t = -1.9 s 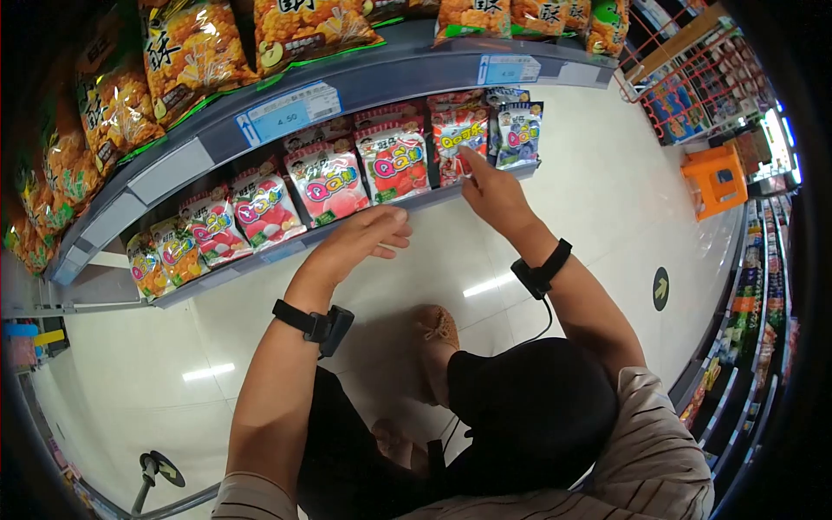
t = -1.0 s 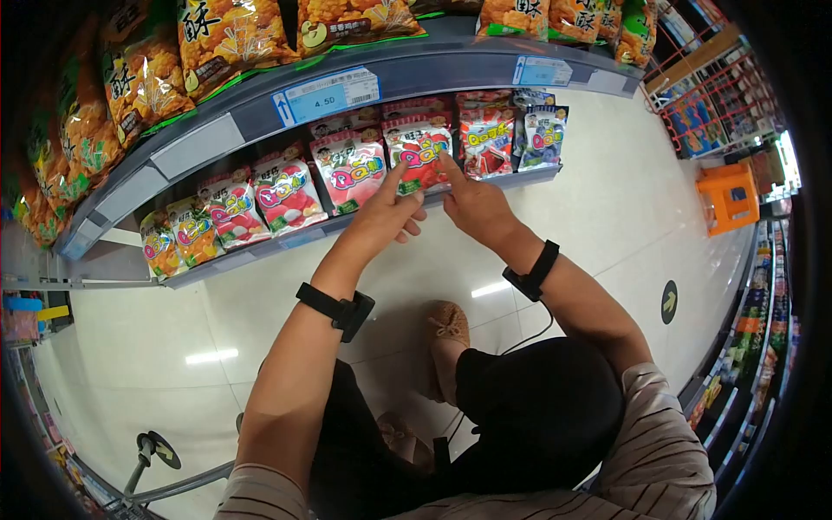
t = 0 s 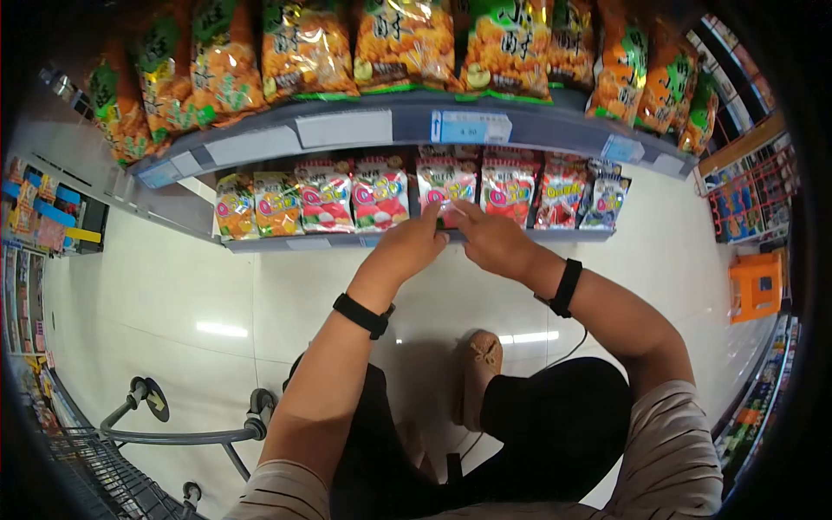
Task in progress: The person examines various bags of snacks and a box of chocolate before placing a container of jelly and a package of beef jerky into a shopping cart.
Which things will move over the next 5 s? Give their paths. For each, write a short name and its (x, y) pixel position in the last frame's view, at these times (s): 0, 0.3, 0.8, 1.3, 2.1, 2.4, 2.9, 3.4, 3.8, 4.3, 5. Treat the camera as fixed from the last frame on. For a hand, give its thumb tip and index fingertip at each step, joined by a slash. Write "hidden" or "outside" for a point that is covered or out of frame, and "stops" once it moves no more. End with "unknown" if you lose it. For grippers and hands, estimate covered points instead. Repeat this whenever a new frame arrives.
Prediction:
left hand: (444, 237)/(435, 203) (429, 181)/(426, 175) (331, 142)/(355, 155) (331, 141)/(348, 156) (333, 141)/(355, 156) (333, 141)/(357, 156) (380, 49)/(381, 26) (403, 50)/outside (349, 124)/(349, 76) (254, 230)/(246, 218) (146, 137)/(124, 114)
right hand: (472, 242)/(453, 216) (465, 239)/(448, 212) (423, 226)/(415, 204) (428, 51)/(450, 12) (413, 46)/(460, 5) (410, 46)/(446, 7) (449, 26)/outside (443, 51)/(437, 4) (415, 55)/(402, 29) (331, 101)/(303, 77) (337, 115)/(316, 90)

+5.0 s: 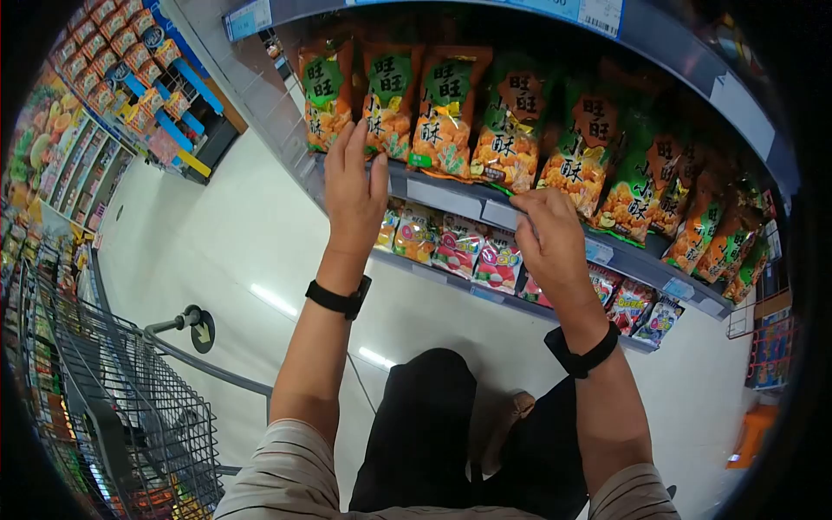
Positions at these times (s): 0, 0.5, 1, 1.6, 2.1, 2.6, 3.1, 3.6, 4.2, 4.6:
left hand: (378, 157)/(365, 128) (349, 105)/(318, 79) (362, 109)/(334, 84) (404, 186)/(393, 170) (402, 181)/(397, 160) (401, 174)/(393, 157) (380, 264)/(373, 254) (375, 431)/(375, 435) (399, 492)/(397, 493) (406, 489)/(408, 486)
right hand: (528, 222)/(522, 202) (530, 222)/(523, 203) (529, 221)/(522, 203) (524, 220)/(519, 196) (519, 205)/(515, 194) (518, 202)/(516, 192) (513, 203)/(514, 192) (505, 217)/(511, 210) (505, 215)/(509, 208) (497, 213)/(503, 210)

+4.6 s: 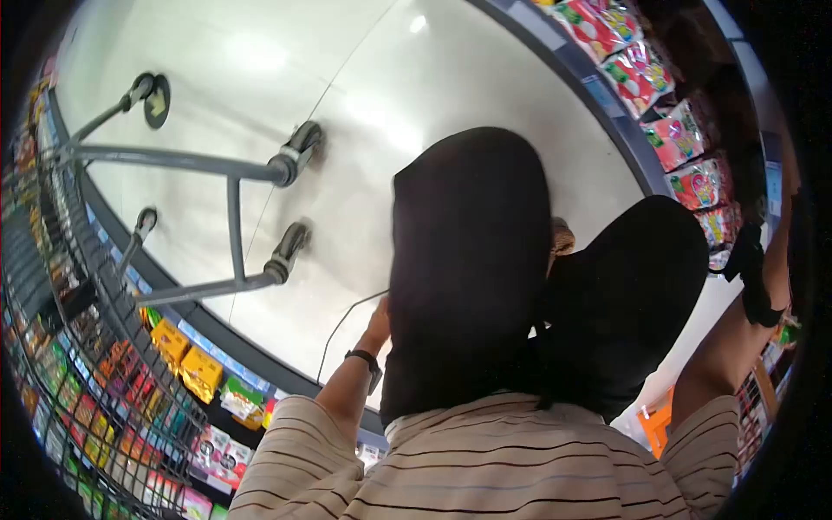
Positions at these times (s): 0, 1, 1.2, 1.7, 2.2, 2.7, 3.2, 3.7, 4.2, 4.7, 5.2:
left hand: (398, 301)/(399, 295) (407, 402)/(406, 404) (402, 400)/(399, 398) (395, 410)/(392, 403) (384, 461)/(380, 449) outside unknown

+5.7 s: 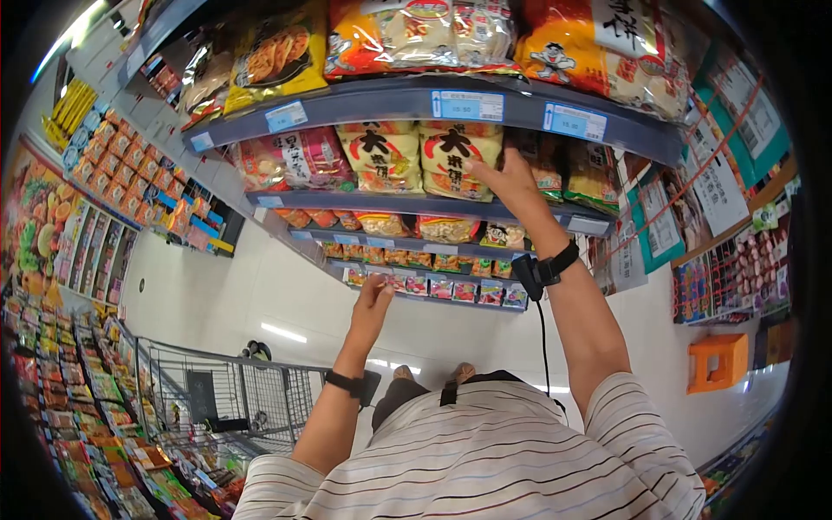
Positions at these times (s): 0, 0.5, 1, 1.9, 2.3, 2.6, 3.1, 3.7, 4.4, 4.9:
clear green-edged senbei cracker pack: (541, 164) (541, 164) (541, 164) (541, 164) (541, 164) (541, 164) (541, 164) (541, 164) (543, 177) (542, 190)
left hand: (390, 290)/(383, 277) (384, 306)/(382, 297) (389, 299)/(390, 293) (434, 194)/(417, 169) (450, 179)/(429, 152) (455, 190)/(429, 159) (469, 212)/(457, 189) (520, 200)/(509, 188) (520, 207)/(515, 198) (510, 233)/(502, 221)
right hand: (467, 165)/(490, 157) (470, 155)/(480, 158) (472, 151)/(475, 154) (480, 153)/(481, 157) (478, 152)/(482, 155) (473, 153)/(480, 158) (522, 210)/(527, 190) (563, 235)/(569, 218) (578, 209)/(558, 203) (569, 234)/(564, 209)

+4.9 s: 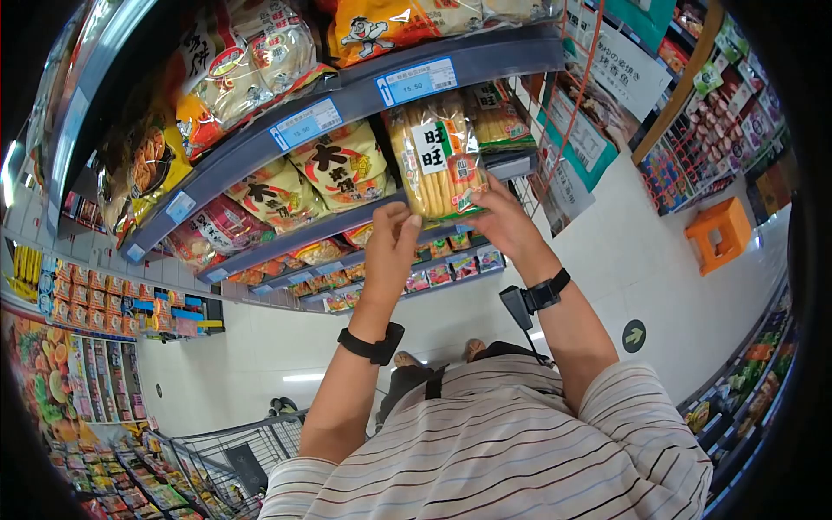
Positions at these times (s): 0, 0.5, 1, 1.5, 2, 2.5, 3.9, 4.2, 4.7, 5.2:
clear green-edged senbei cracker pack: (437, 159) (432, 170) (427, 145) (405, 140) (398, 144) (386, 145) stops
left hand: (413, 219)/(405, 209) (420, 226)/(412, 214) (408, 221)/(402, 210) (397, 257)/(395, 248) (395, 273)/(399, 267) (342, 309)/(349, 302) (344, 291)/(352, 285) (359, 276)/(366, 273) stops
right hand: (475, 192)/(464, 168) (470, 204)/(458, 181) (466, 174)/(458, 153) (437, 148)/(445, 127) (445, 158)/(451, 128) (450, 162)/(450, 147) (358, 165)/(369, 162) (364, 168)/(370, 165) (364, 160)/(369, 165) (337, 136)/(343, 104)

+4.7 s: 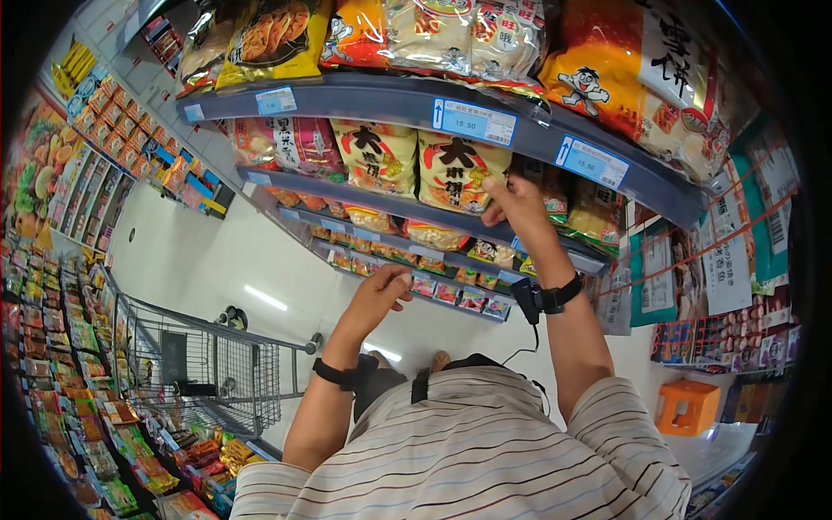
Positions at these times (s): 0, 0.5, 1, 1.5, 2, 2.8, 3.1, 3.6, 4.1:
pale yellow rice cracker bag: (462, 172) (464, 173) (472, 175) (484, 178) (510, 183) (485, 233) (455, 247) (444, 255) (448, 258)
left hand: (408, 276)/(410, 273) (413, 272)/(415, 270) (405, 275)/(407, 274) (415, 244)/(414, 237) (458, 200)/(449, 179) (410, 258)/(414, 247) (387, 293)/(390, 277) (381, 310)/(386, 291) (386, 312)/(394, 296)
right hand: (487, 180)/(482, 183) (480, 143)/(498, 115) (504, 144)/(518, 136) (539, 163)/(540, 152) (590, 178)/(581, 162) (549, 222)/(525, 201) (506, 237)/(485, 218) (496, 236)/(473, 222) (504, 232)/(480, 219)

